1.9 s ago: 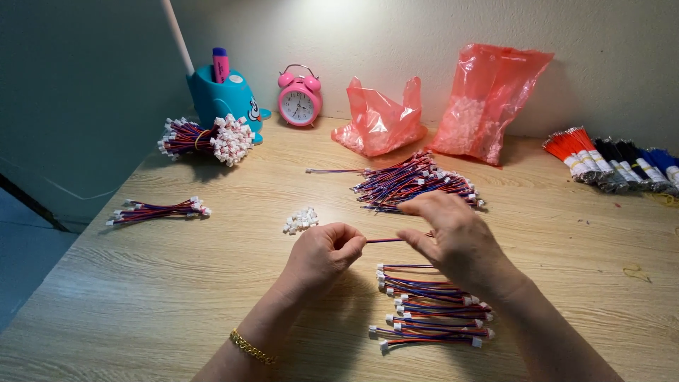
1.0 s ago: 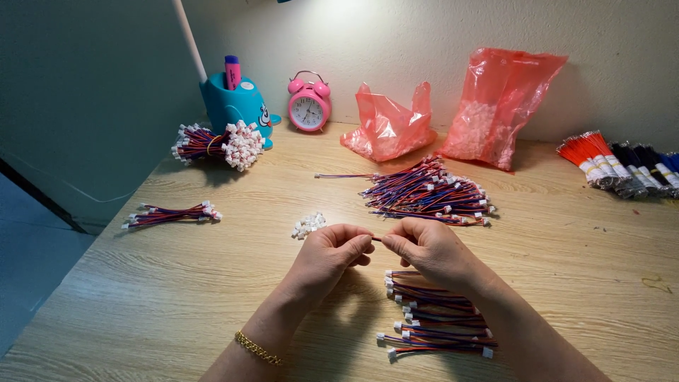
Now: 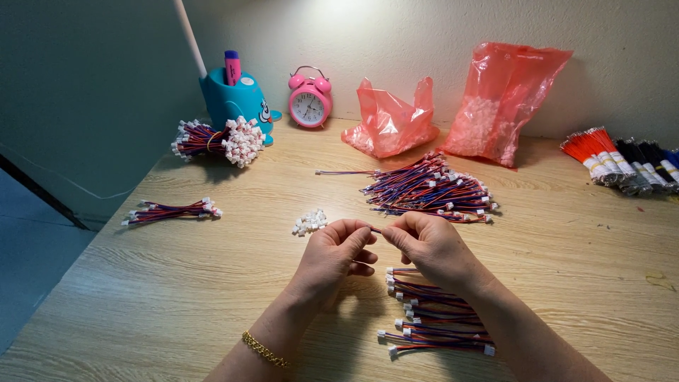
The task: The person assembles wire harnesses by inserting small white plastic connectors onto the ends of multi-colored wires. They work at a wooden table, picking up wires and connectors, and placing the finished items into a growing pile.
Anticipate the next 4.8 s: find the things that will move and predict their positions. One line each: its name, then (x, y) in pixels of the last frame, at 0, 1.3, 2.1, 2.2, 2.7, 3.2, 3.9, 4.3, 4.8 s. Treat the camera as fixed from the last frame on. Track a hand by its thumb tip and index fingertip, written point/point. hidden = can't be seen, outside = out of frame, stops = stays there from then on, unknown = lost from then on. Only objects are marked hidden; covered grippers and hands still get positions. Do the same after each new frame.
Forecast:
right hand: (387, 229)/(385, 239) (382, 228)/(375, 229) (386, 228)/(379, 229) (384, 230)/(379, 231) (386, 239)/(381, 242) (382, 236)/(375, 237) (376, 235)/(378, 247) (384, 232)/(386, 243) (386, 231)/(386, 241)

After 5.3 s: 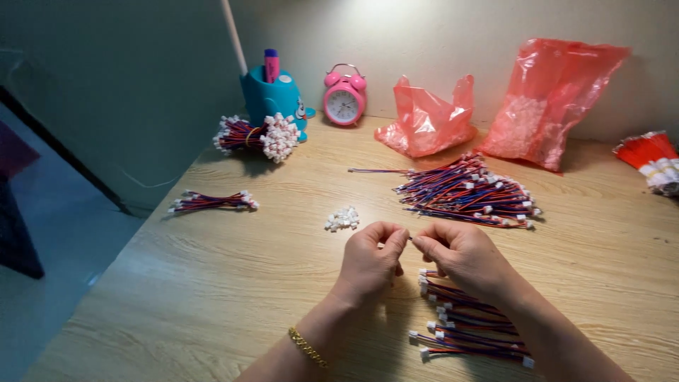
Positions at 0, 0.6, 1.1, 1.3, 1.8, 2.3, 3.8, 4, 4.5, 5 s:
small white plastic connector: hidden hidden (364, 244) (366, 247) (394, 232) (399, 234) (403, 240) (399, 239) (401, 244) (403, 246)
left hand: (407, 229)/(406, 235) (346, 233)/(348, 226) (356, 233)/(360, 225) (367, 244)/(370, 245) (398, 229)/(395, 231) (396, 228)/(400, 230) (403, 230)/(407, 238) (397, 229)/(402, 237) (400, 232)/(406, 241) (401, 234)/(407, 242)
right hand: (422, 241)/(414, 247) (431, 235)/(424, 241) (428, 236)/(420, 242) (427, 237)/(419, 242) (424, 241)/(420, 250) (424, 240)/(420, 251) (427, 244)/(428, 257) (423, 248)/(423, 258) (418, 252)/(418, 262) (419, 253)/(419, 263)

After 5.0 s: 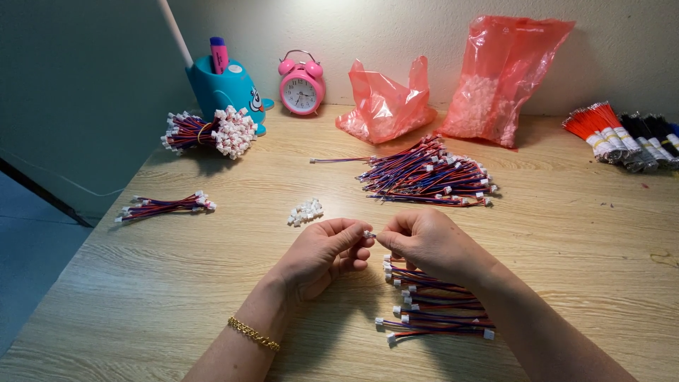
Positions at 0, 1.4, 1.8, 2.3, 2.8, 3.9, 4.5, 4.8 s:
right hand: (382, 240)/(383, 250) (386, 234)/(387, 249) (386, 236)/(387, 247) (380, 243)/(381, 251) (380, 235)/(383, 247) (382, 229)/(380, 242) (382, 228)/(376, 238) (379, 222)/(377, 232)

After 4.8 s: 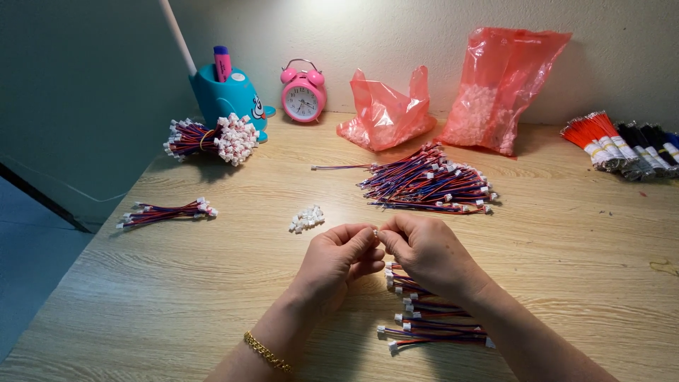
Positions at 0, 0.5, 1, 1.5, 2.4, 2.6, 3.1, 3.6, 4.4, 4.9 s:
red and blue wire: (399, 237) (424, 253) stops
small white plastic connector: (376, 232) (391, 252) (387, 256) stops
small red plastic bag with handles: (387, 116) (387, 116) (387, 116) (387, 116) (387, 116) (387, 116) (387, 116) (374, 113) (553, 131) (559, 133)
left hand: (374, 229)/(378, 232) (374, 235)/(375, 226) (376, 241)/(381, 236) (391, 257)/(396, 246) (400, 264)/(401, 250) (396, 264)/(397, 253) (400, 264)/(402, 258) (392, 280)/(396, 269) (380, 257)/(385, 248) (339, 171)/(336, 165)
right hand: (381, 229)/(379, 239) (407, 249)/(398, 255) (448, 209)/(445, 205) (449, 169)/(442, 163) (498, 256)/(493, 245) (506, 250)/(502, 237) (336, 106)/(393, 57) (401, 88)/(397, 86) (558, 102)/(574, 105) (465, 178)/(459, 156)

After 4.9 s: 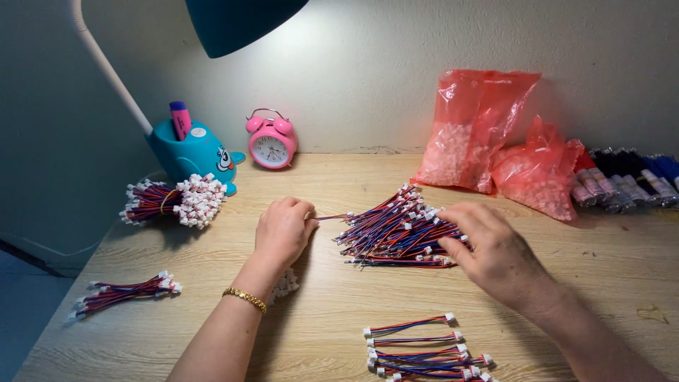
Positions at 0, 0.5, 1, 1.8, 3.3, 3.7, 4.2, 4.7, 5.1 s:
single red and blue wire with white ends: (321, 218) (289, 206) stops
loose bunch of wires with white connectors: (426, 359) (426, 359) (426, 359) (426, 359) outside outside outside outside outside
red and blue wire with one connector: hidden hidden (403, 272) (410, 269) (400, 267) (405, 259) (408, 249) (405, 262) (399, 271)
left hand: (313, 223)/(310, 216) (288, 217)/(287, 206) (371, 291)/(385, 263) (377, 273)/(379, 266) outside outside outside outside outside
right hand: (443, 238)/(435, 214) (419, 265)/(420, 258) (432, 271)/(433, 267) (434, 266)/(436, 258) (436, 282)/(433, 278) (441, 270)/(437, 264) (445, 261)/(442, 256) (441, 274)/(435, 267) (439, 284)/(432, 284)

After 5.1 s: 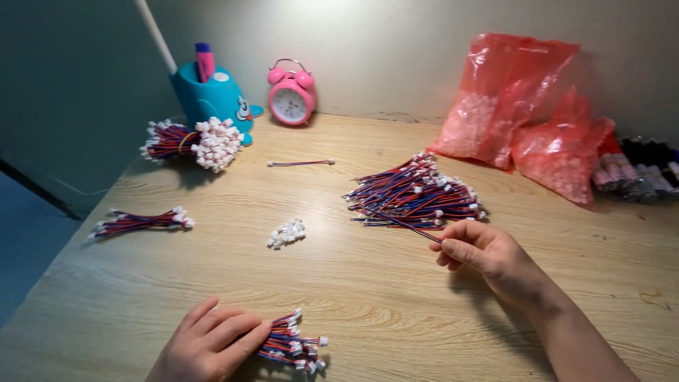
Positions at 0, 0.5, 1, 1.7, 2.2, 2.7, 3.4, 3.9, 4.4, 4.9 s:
loose bunch of wires with white connectors: (265, 342) (374, 360) (392, 350) (392, 350) hidden hidden hidden hidden hidden hidden
red and blue wire with one connector: (406, 225) (404, 233) (395, 239) (404, 256) (415, 244) (414, 248) (394, 250) (394, 253) (395, 251) (388, 263)
small bundle of wires with white connectors: (141, 222) (141, 222) (141, 222) (141, 222) (141, 222) (146, 221) (243, 153) (367, 124) stops
left hand: (248, 344)/(266, 326) (367, 344)/(380, 346) (397, 345)/(402, 294) (421, 260)/(419, 266) (216, 187)/(225, 174) (144, 225)/(144, 226) (240, 158)/(238, 156) (359, 116)/(359, 119) (433, 231)/(427, 161) (415, 203)/(413, 152)
right hand: (444, 245)/(437, 245) (441, 248)/(435, 249) (435, 254)/(431, 254) (433, 265)/(428, 265) (460, 254)/(450, 249) (453, 257)/(448, 255) (434, 261)/(432, 261) (432, 262)/(434, 263) (428, 260)/(431, 263) (423, 273)/(422, 273)

